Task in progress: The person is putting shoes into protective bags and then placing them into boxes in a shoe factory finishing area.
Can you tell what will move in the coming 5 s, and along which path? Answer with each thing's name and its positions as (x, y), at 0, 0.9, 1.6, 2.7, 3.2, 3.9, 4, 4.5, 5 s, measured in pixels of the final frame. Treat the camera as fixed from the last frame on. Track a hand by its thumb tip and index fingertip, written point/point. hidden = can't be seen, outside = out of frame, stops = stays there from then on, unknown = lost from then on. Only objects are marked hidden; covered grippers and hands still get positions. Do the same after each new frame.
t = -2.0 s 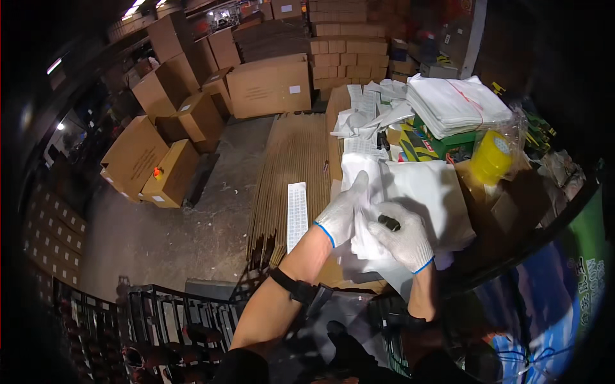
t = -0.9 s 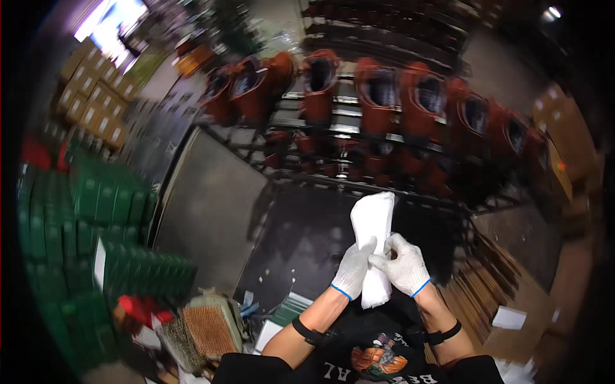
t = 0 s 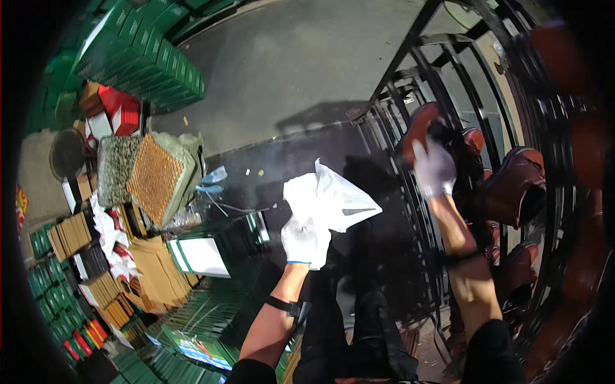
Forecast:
stack of white fabric bags: (307, 206) (327, 226) (322, 231) (317, 227) (316, 225) (334, 233) (329, 230) (319, 215) (332, 210)
brown leather shoe: (423, 132) (371, 255) (350, 265) (344, 241) (351, 232) (368, 232) (371, 221) (423, 124) (423, 124)
white fabric bag: (344, 200) (350, 206) (345, 221) (344, 205) (346, 208) (379, 210) (381, 203) (435, 115) (435, 115)
left hand: (311, 214)/(310, 214) (326, 242)/(325, 238) (315, 245)/(315, 239) (317, 255)/(317, 252) (313, 246)/(312, 246) (327, 264)/(326, 262) (324, 262)/(324, 261) (311, 208)/(320, 207) (327, 215)/(328, 215)
right hand: (416, 144)/(422, 144) (391, 268)/(384, 273) (350, 274)/(353, 277) (337, 271)/(341, 276) (353, 264)/(356, 267) (373, 246)/(373, 254) (379, 239)/(377, 245) (380, 166)/(389, 159) (419, 199)/(435, 196)

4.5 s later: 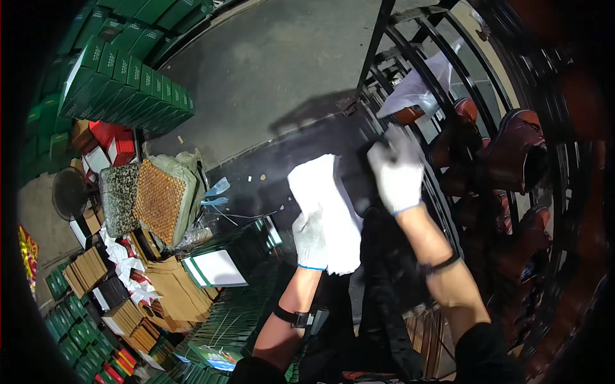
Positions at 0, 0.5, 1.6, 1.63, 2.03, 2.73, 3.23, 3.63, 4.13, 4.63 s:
stack of white fabric bags: (327, 209) (339, 202) (360, 222) (361, 218) (358, 230) (371, 217) (357, 226) (352, 234) (388, 255) (385, 272)
brown leather shoe: (454, 132) (454, 132) (383, 262) (383, 261) (381, 257) (465, 148) (451, 137) stops
brown leather shoe: hidden hidden (475, 192) (475, 192) (475, 192) (472, 187) (471, 184) (425, 298) (411, 298) (424, 281)
white fabric bag: hidden (384, 198) (387, 221) (389, 219) (398, 228) (463, 143) (459, 136) stops
white fabric bag: hidden hidden hidden hidden hidden hidden (393, 233) (373, 247) (415, 261) (430, 263)
left hand: (317, 203)/(327, 201) (335, 208)/(336, 207) (355, 240)/(362, 221) (354, 240)/(361, 222) (350, 252)/(359, 234) (353, 213)/(350, 213) (363, 221)/(363, 215) (350, 233)/(349, 226) (380, 268)/(388, 248) (385, 289)/(386, 281)
right hand: (380, 151)/(389, 142) (426, 178)/(441, 173) (376, 284)/(381, 287) (373, 287)/(378, 289) (381, 267)/(381, 271) (437, 164)/(438, 164) (458, 193)/(473, 186) (442, 308)/(433, 312) (400, 309)/(405, 310) (424, 280)/(421, 283)

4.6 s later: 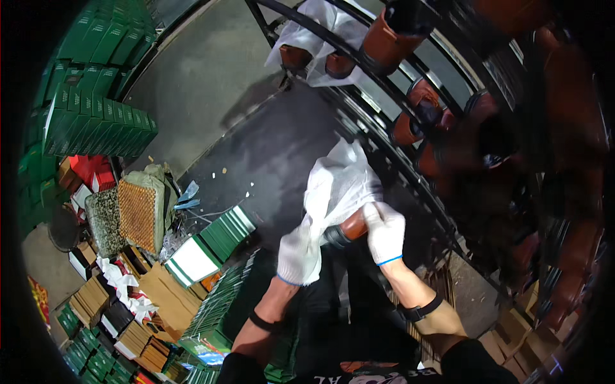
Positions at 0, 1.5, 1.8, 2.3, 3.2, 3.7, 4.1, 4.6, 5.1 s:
stack of white fabric bags: (315, 211) (312, 202) (322, 199) (311, 206) (327, 226) (362, 230) (355, 226) (365, 238) (345, 234)
brown leather shoe: (348, 204) (356, 99) stops
brown leather shoe: (411, 123) (341, 224) (344, 233) (391, 158) (394, 114) stops
brown leather shoe: hidden hidden hidden hidden (408, 259) (376, 264) (377, 253) (415, 206) (416, 165)
white fabric bag: (346, 180) (357, 92) stops
white fabric bag: hidden (336, 193) (347, 202) (388, 149) (415, 116) stops
white fabric bag: hidden hidden hidden hidden (348, 227) (374, 224) (376, 224) (412, 203) (409, 164)
left hand: (320, 231)/(319, 222) (315, 220)/(318, 196) (317, 223)/(321, 206) (320, 206)/(321, 205) (326, 226)/(327, 219) (354, 250)/(360, 231) (352, 255)/(360, 238) (353, 254)/(354, 250) (343, 227)/(343, 223)
right hand: (364, 212)/(364, 218) (341, 255)/(349, 254) (344, 241)/(349, 245) (393, 172)/(397, 175) (433, 271)/(426, 278) (376, 288)/(381, 287) (374, 281)/(376, 281) (407, 231)/(408, 229) (408, 232)/(419, 226)

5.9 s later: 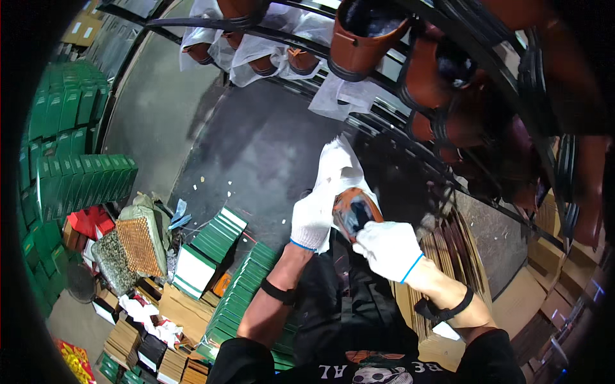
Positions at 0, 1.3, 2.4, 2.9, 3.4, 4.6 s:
stack of white fabric bags: (329, 182) (330, 199) (383, 201) (358, 200) (380, 204) (390, 208)
brown leather shoe: (356, 211) (380, 104) stops
brown leather shoe: (421, 127) (421, 127) (409, 230) (418, 138) stops
brown leather shoe: hidden hidden (461, 152) (461, 152) (469, 150) (442, 204)
white fabric bag: (350, 178) (376, 115) stops
white fabric bag: hidden (359, 201) (409, 205) (409, 139) stops
white fabric bag: hidden hidden hidden hidden (411, 208) (440, 190)
left hand: (331, 202)/(333, 186) (328, 194)/(328, 186) (375, 218)/(380, 202) (359, 191)/(356, 188) (375, 196)/(372, 190) (387, 229)/(391, 220)
right hand: (357, 252)/(365, 249) (406, 161)/(419, 147) (399, 243)/(404, 247) (389, 179)/(394, 173) (445, 157)/(451, 153) (434, 212)/(433, 209)

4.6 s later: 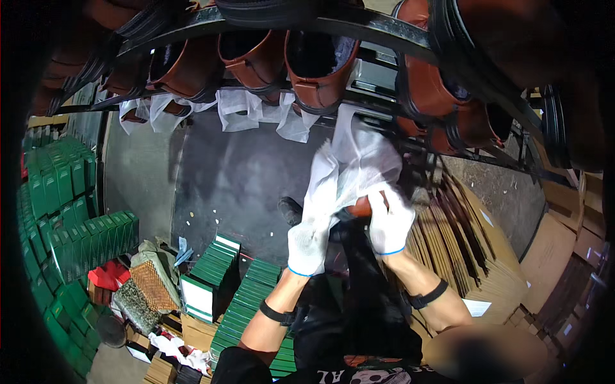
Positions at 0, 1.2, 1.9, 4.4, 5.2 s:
stack of white fabric bags: (321, 197) (336, 191) (359, 199) (366, 216) (401, 213)
brown leather shoe: (365, 178) (362, 112) stops
brown leather shoe: (411, 125) (385, 223) (401, 194) (403, 127) (403, 127)
brown leather shoe: hidden hidden (423, 92) (423, 92) (404, 239)
white fabric bag: (363, 161) (373, 107) stops
white fabric bag: hidden (354, 182) (399, 181) (419, 138) (419, 138)
white fabric bag: hidden hidden hidden (408, 223) (440, 213)
left hand: (323, 220)/(326, 210) (341, 194)/(340, 184) (360, 220)/(363, 212) (355, 205)/(351, 192) (401, 232)/(401, 211)
right hand: (373, 188)/(372, 185) (405, 238)/(403, 239) (410, 205)/(407, 209) (463, 176)/(474, 160) (426, 316)/(432, 312)

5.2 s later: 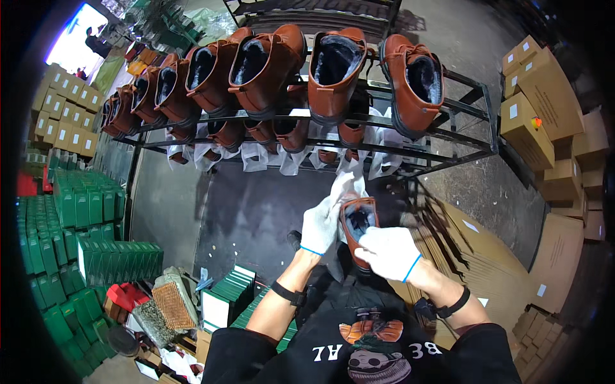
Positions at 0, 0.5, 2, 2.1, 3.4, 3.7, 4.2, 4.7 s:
stack of white fabric bags: (336, 197) (345, 197) (298, 222) (299, 221) (304, 219) (317, 214) (287, 219) (269, 228)
brown leather shoe: (360, 228) (356, 236) (389, 143) stops
brown leather shoe: (353, 127) (353, 127) (348, 220) (342, 226) (333, 230) (340, 179) (347, 137) (347, 137)
brown leather shoe: (291, 130) (291, 130) (291, 130) (291, 130) (291, 130) (291, 130) (291, 130) (291, 161)
white fabric bag: (352, 188) (369, 197) (389, 136) stops
white fabric bag: hidden hidden (307, 220) (305, 220) (327, 199) (338, 168) (345, 137) (345, 137)
white fabric bag: hidden hidden hidden hidden hidden hidden (304, 217) (284, 216)
left hand: (338, 207)/(338, 197) (341, 215)/(339, 213) (286, 211)/(287, 207) (287, 211)/(288, 207) (308, 226)/(308, 221) (318, 231)/(318, 225) (270, 211)/(278, 215) (256, 217)/(261, 218)
right hand: (361, 255)/(368, 255) (364, 239)/(367, 242) (384, 205)/(378, 211) (387, 212)/(379, 217) (339, 225)/(342, 228) (360, 201)/(359, 195) (322, 206)/(326, 200) (304, 166)/(309, 166)

